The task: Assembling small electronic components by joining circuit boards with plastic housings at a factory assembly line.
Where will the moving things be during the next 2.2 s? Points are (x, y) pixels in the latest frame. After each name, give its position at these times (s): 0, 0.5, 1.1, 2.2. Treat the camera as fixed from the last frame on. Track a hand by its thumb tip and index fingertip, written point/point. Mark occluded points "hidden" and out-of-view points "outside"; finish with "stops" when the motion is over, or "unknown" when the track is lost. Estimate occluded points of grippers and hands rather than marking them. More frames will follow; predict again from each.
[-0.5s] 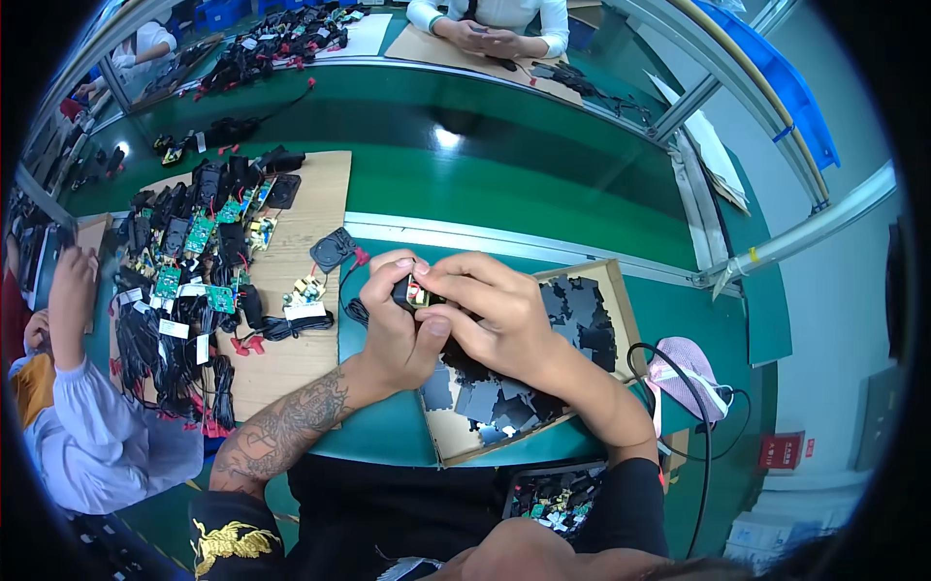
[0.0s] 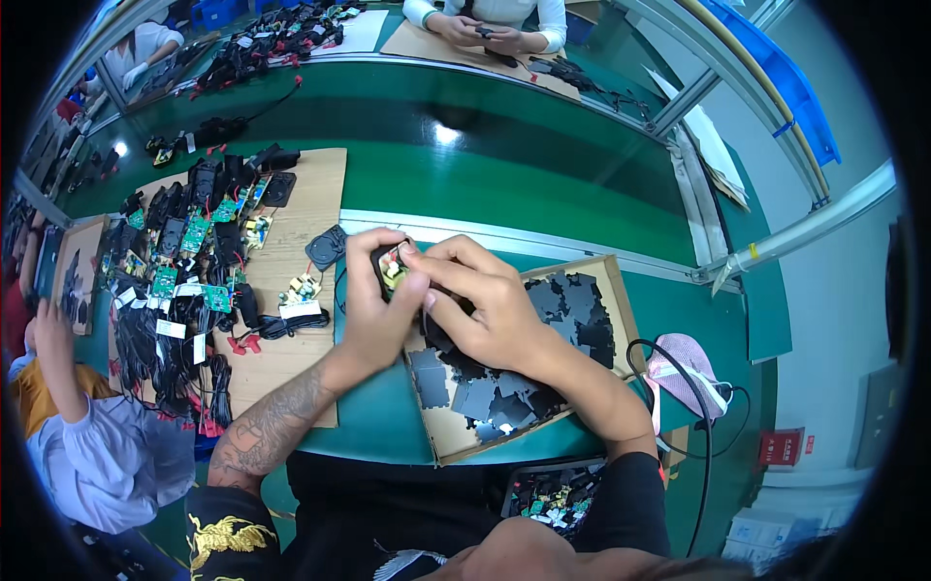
circuit board with black housing and cable: (394, 270) (397, 262) (403, 266) (415, 284)
left hand: (424, 277)/(397, 236) (428, 259)/(425, 241) (402, 219)/(431, 227) (385, 245)/(427, 249)
right hand: (430, 295)/(405, 256) (445, 273)/(432, 224) (429, 283)/(422, 239) (427, 291)/(414, 248)

